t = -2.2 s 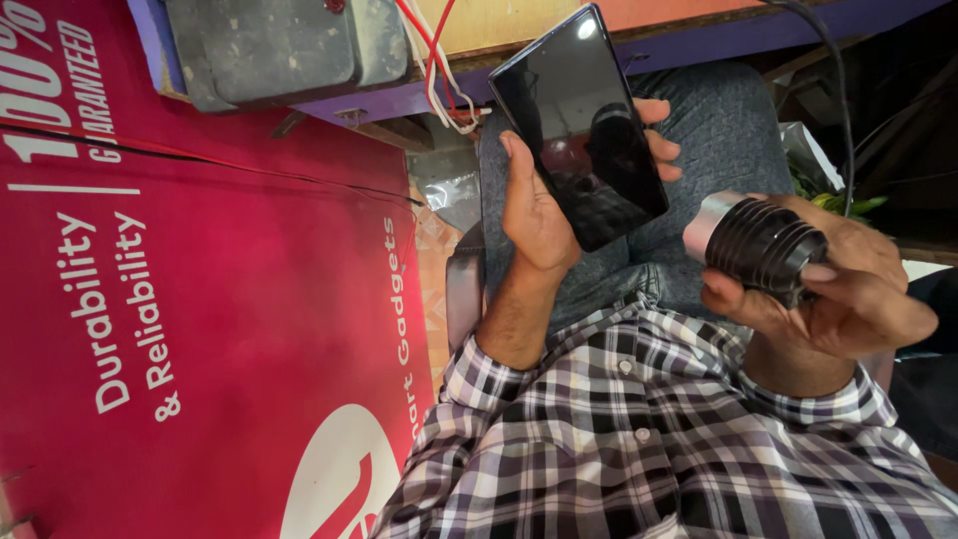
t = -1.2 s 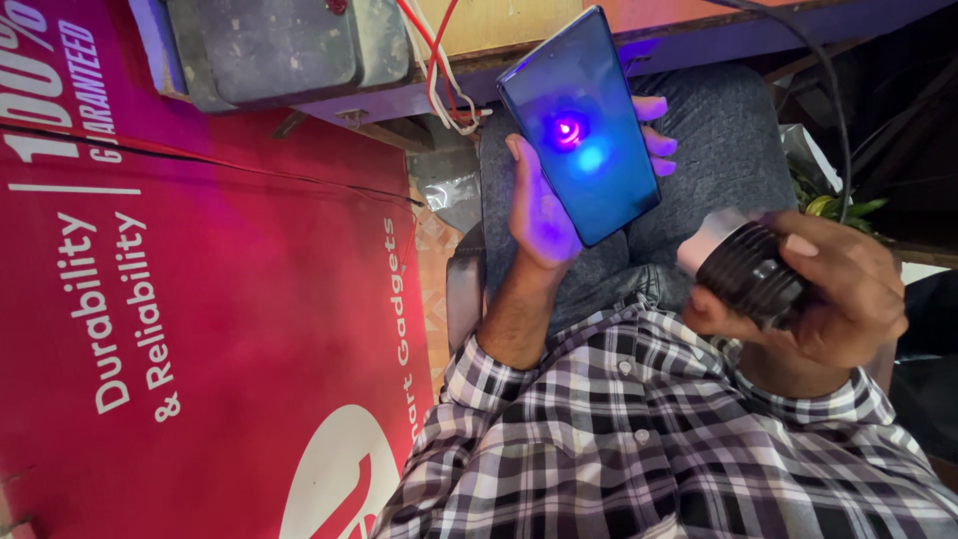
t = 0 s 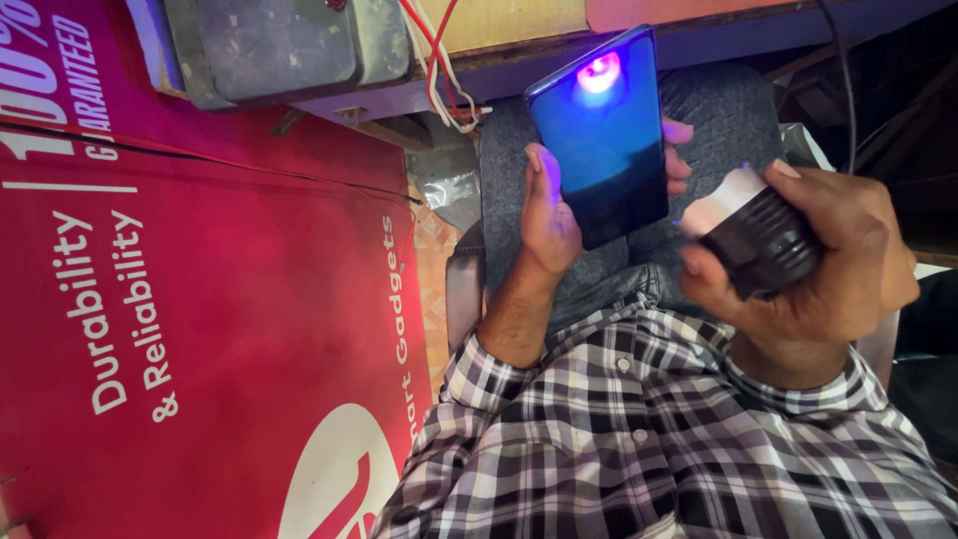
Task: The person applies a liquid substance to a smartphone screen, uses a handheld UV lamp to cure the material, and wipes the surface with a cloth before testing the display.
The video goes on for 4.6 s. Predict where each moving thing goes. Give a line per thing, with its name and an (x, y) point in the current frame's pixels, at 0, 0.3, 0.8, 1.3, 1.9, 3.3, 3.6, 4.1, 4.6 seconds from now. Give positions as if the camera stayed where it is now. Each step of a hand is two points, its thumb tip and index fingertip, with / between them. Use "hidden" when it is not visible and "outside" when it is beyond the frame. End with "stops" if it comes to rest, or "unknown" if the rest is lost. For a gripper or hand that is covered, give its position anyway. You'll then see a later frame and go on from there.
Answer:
black smartphone: (600, 136) (597, 135) (600, 138) (593, 132) (547, 123) (540, 130) (545, 135) (547, 142) (545, 148)
black and silver UV lamp: (751, 234) (759, 231) (775, 233) (705, 257) (685, 291) (719, 239) (739, 220) (745, 212) (733, 162)
left hand: (522, 148)/(650, 130) (513, 141)/(650, 126) (517, 148)/(647, 119) (511, 151)/(638, 100) (454, 136)/(564, 74) (454, 129)/(547, 75) (458, 128)/(541, 80) (468, 129)/(539, 84) (455, 140)/(539, 96)
right hand: (672, 250)/(790, 178) (682, 253)/(793, 178) (699, 249)/(816, 182) (640, 286)/(732, 208) (642, 299)/(687, 234) (676, 245)/(739, 189) (688, 234)/(758, 169) (690, 227)/(765, 158) (687, 188)/(718, 136)

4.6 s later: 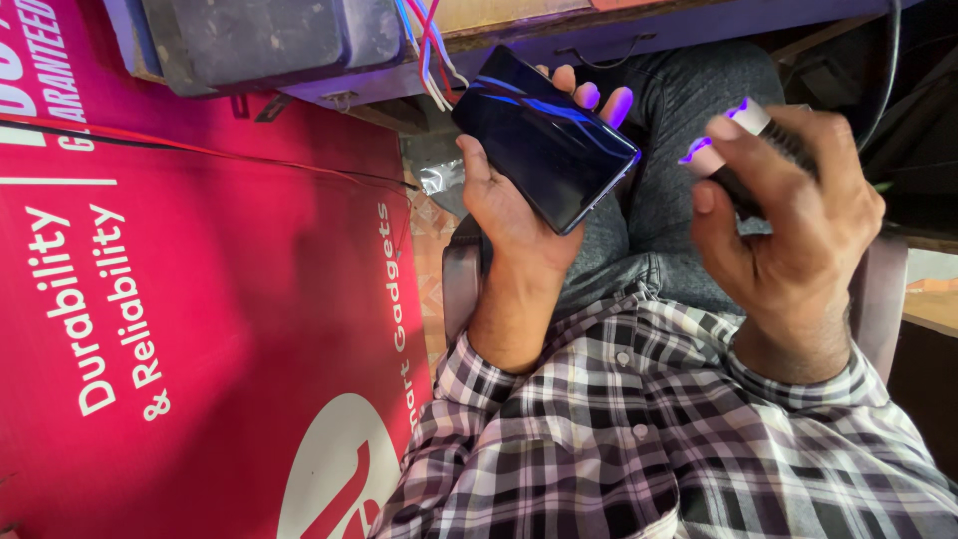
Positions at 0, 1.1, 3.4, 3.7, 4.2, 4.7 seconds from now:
black smartphone: (545, 139) (531, 141) (515, 135) (513, 130) (518, 139) (532, 146)
black and silver UV lamp: (744, 157) (696, 134) hidden hidden hidden hidden
left hand: (451, 131)/(539, 85) (434, 142)/(521, 84) (426, 135)/(501, 77) (425, 140)/(501, 75) (434, 137)/(501, 74) (448, 136)/(520, 84)
right hand: (693, 184)/(729, 129) (620, 202)/(702, 93) (781, 26)/(796, 40) (609, 176)/(621, 170) (601, 187)/(595, 192) (639, 178)/(633, 182)

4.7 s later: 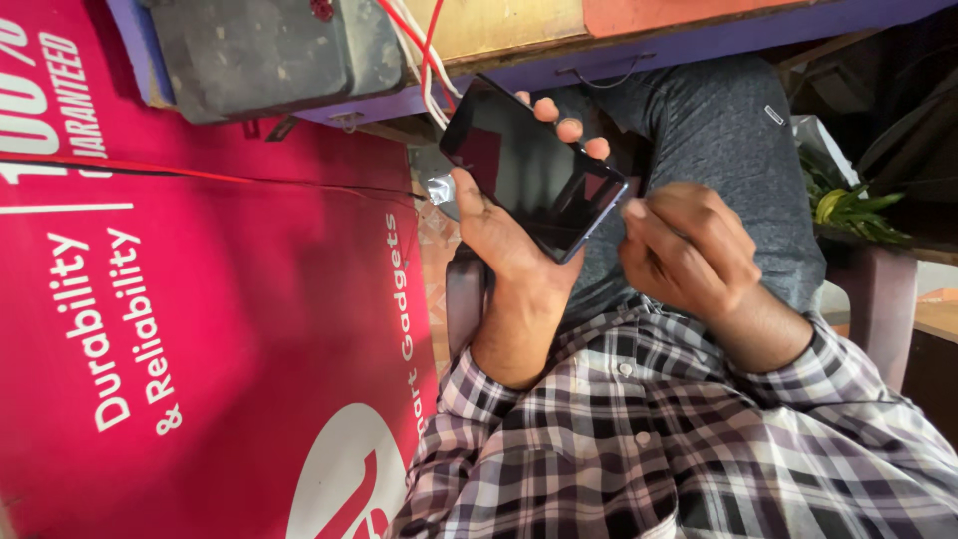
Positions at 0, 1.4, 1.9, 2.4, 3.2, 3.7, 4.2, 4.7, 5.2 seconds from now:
black smartphone: (533, 168) (532, 165) (536, 140) (539, 127) (539, 126) (545, 126) (542, 124) (551, 134) (588, 150)
black and silver UV lamp: hidden hidden hidden hidden outside outside outside (707, 191) (739, 239)
left hand: (451, 158)/(521, 108) (449, 155)/(518, 101) (447, 139)/(541, 88) (456, 118)/(561, 75) (459, 119)/(561, 77) (463, 116)/(567, 76) (463, 111)/(580, 90) (475, 123)/(590, 100) (493, 152)/(633, 111)
right hand: (638, 199)/(632, 204) (614, 194)/(621, 205) unknown

